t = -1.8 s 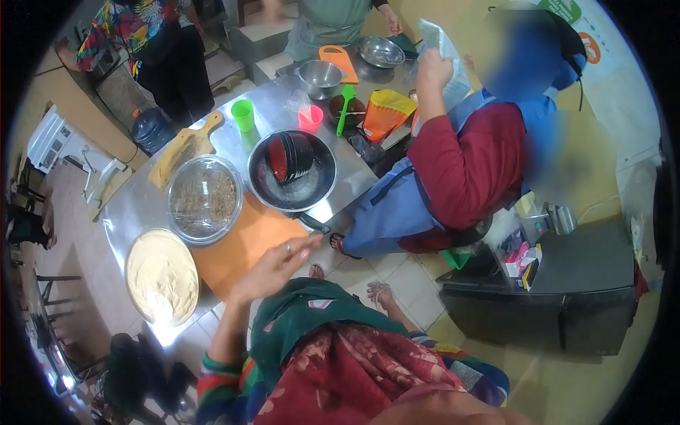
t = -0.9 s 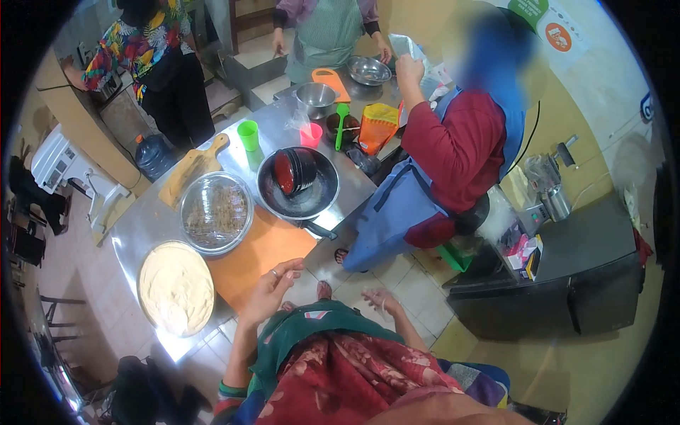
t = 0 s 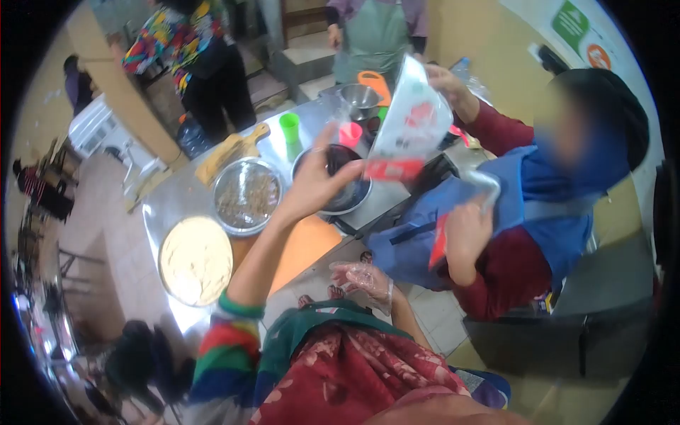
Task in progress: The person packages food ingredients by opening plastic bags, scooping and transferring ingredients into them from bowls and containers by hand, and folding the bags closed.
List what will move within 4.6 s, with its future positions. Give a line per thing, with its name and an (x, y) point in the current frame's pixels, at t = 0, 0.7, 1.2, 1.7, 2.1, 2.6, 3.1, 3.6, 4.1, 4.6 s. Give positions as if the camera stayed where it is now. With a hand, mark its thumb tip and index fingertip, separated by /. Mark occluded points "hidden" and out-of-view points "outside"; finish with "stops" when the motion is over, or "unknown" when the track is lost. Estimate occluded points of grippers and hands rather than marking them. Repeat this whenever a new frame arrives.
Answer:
white and red pack of plastic bags: (410, 117) (180, 267) (89, 372) (69, 339) (54, 301) (45, 243) (41, 198) (41, 180) (45, 167) (39, 176)
left hand: (364, 166)/(338, 133) (168, 254)/(195, 252) (95, 371)/(98, 360) (78, 342)/(78, 335) (60, 303)/(62, 299) (47, 245)/(51, 242) (43, 203)/(46, 201) (42, 182)/(44, 180) (44, 170)/(47, 168) (38, 179)/(41, 177)
right hand: (348, 275)/(336, 269) (300, 279)/(295, 276) (110, 337)/(114, 327) (81, 327)/(77, 323) (63, 292)/(61, 292) (50, 234)/(49, 232) (48, 191)/(47, 189) (47, 176)/(47, 175) (50, 165)/(50, 165) (44, 173)/(43, 173)

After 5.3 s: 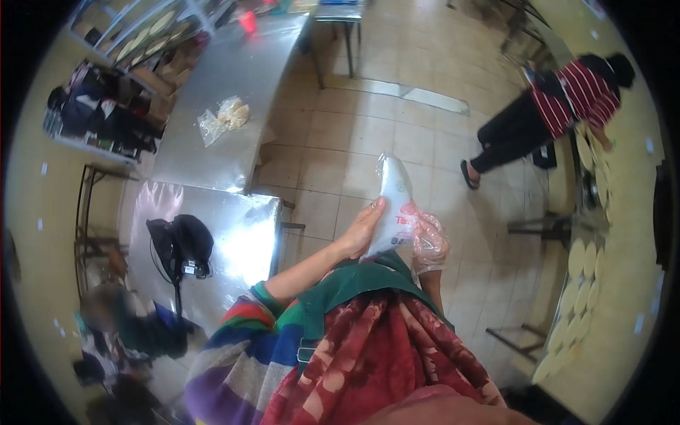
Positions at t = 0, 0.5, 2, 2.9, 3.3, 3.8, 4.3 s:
white and red pack of plastic bags: (393, 209) (354, 86) (243, 71) stops
clear plastic bag: hidden hidden outside (272, 1) outside (268, 0) (271, 1)
left hand: (382, 199)/(399, 203) (332, 77)/(344, 78) (232, 52)/(230, 65) (264, 6)/(268, 8) (266, 0)/(270, 3) (270, 4)/(271, 5) (260, 7)/(264, 7)
right hand: (418, 227)/(417, 222) (379, 55)/(375, 52) outside outside stops

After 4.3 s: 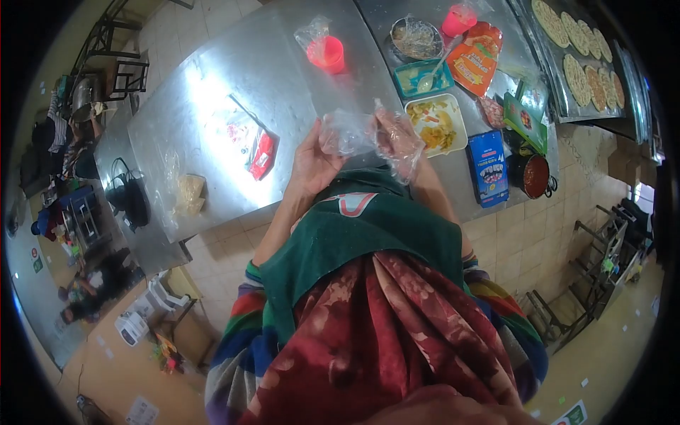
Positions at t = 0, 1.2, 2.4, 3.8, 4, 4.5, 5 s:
clear plastic bag: (347, 132) (301, 157) (293, 186) (277, 193) (263, 196) (250, 192) (253, 189)
small steel bowl: (416, 41) (416, 41) (317, 145) (296, 148) stops
crumpled clear plastic glove: (416, 38) (416, 38) (319, 139) (343, 114) stops
left hand: (314, 121)/(332, 116) (275, 156)/(275, 146) (295, 150)/(291, 152) (272, 174)/(274, 168) (255, 188)/(257, 174) (243, 173)/(245, 167) (242, 179)/(246, 171)
right hand: (380, 113)/(375, 127) (443, 56)/(445, 45) (329, 123)/(327, 110) (346, 117)/(350, 105) (338, 113)/(343, 99) (250, 185)/(246, 182) (265, 173)/(264, 163)

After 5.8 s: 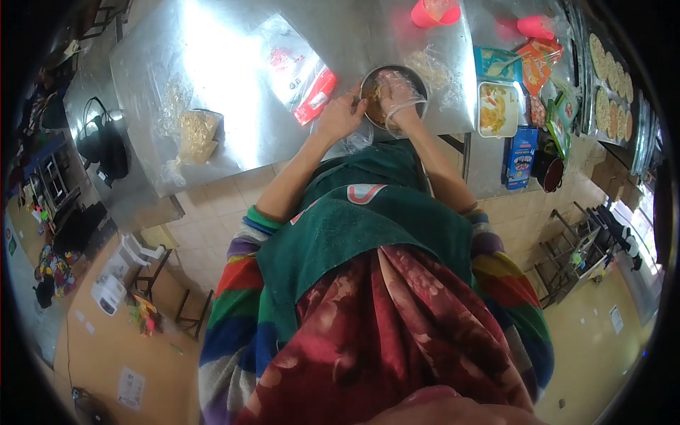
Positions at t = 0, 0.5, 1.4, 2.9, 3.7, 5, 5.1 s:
clear plastic bag: (353, 138) (354, 138) (339, 133) (340, 121) (374, 105) (366, 94) (357, 96)
small steel bowl: (393, 97) (395, 101) (401, 111) (408, 117) stops
left hand: (365, 102)/(360, 79) (366, 102)/(363, 79) (374, 112)/(374, 90) (327, 115)/(324, 105) (398, 110)/(398, 97) (345, 77)/(346, 73) (336, 77)/(336, 73)
right hand: (385, 86)/(379, 73) (397, 115)/(390, 113) (390, 134)/(388, 122) (399, 120)/(392, 114) (423, 116)/(414, 108) (421, 94)/(413, 88) (424, 105)/(420, 96)

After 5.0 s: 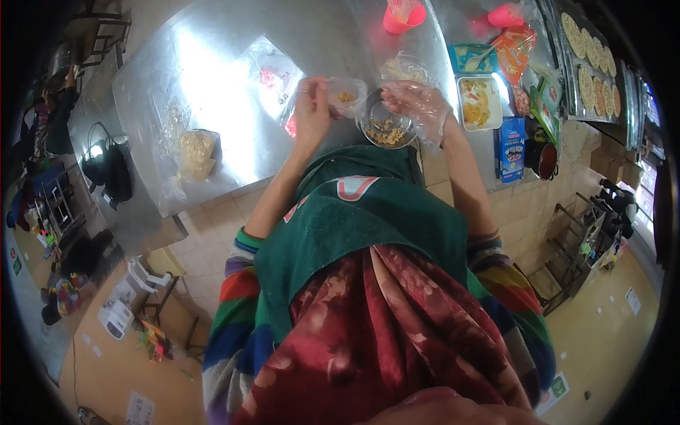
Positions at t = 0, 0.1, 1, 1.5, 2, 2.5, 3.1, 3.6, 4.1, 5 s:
clear plastic bag: (344, 98) (336, 100) (348, 131) (348, 131) (348, 133) (348, 133) (352, 131) (352, 129) (343, 122) (344, 112)
left hand: (323, 83)/(324, 81) (315, 85)/(316, 82) (360, 111)/(352, 110) (360, 112)/(353, 109) (361, 114)/(354, 111) (365, 114)/(356, 113) (363, 118)/(357, 118) (364, 113)/(354, 113) (340, 96)/(337, 98) (340, 91)/(340, 81)
right hand: (394, 90)/(387, 87) (402, 102)/(398, 96) (380, 133)/(374, 131) (377, 118)/(370, 113) (396, 131)/(385, 123) (395, 131)/(393, 127) (377, 141)/(373, 139) (372, 130)/(367, 129) (381, 108)/(370, 108) (352, 112)/(348, 96)

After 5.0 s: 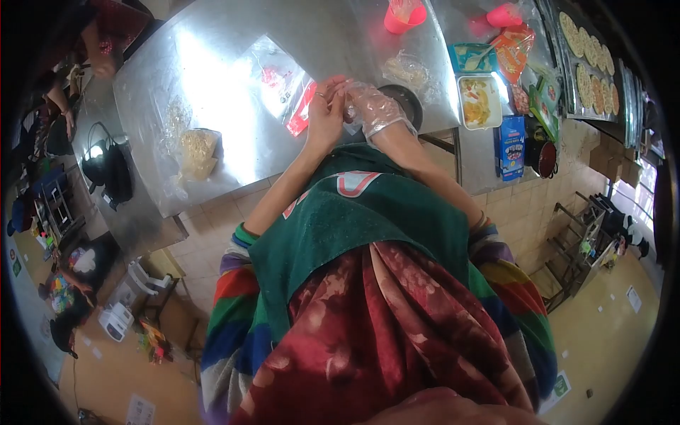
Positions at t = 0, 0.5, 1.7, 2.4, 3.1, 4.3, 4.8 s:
clear plastic bag: (347, 109) (344, 103) (349, 131) (351, 130) (341, 123) (332, 95) (329, 93)
left hand: (343, 89)/(343, 79) (331, 90)/(330, 80) (362, 107)/(352, 108) (364, 111)/(355, 111) (338, 104)/(336, 99) (316, 83)/(315, 76) (308, 88)/(304, 82)
right hand: (355, 109)/(351, 94) (351, 102)/(348, 93) (396, 128)/(390, 129) (380, 140)/(381, 141) (374, 109)/(366, 105) (341, 88)/(339, 82) (343, 78)/(333, 67)

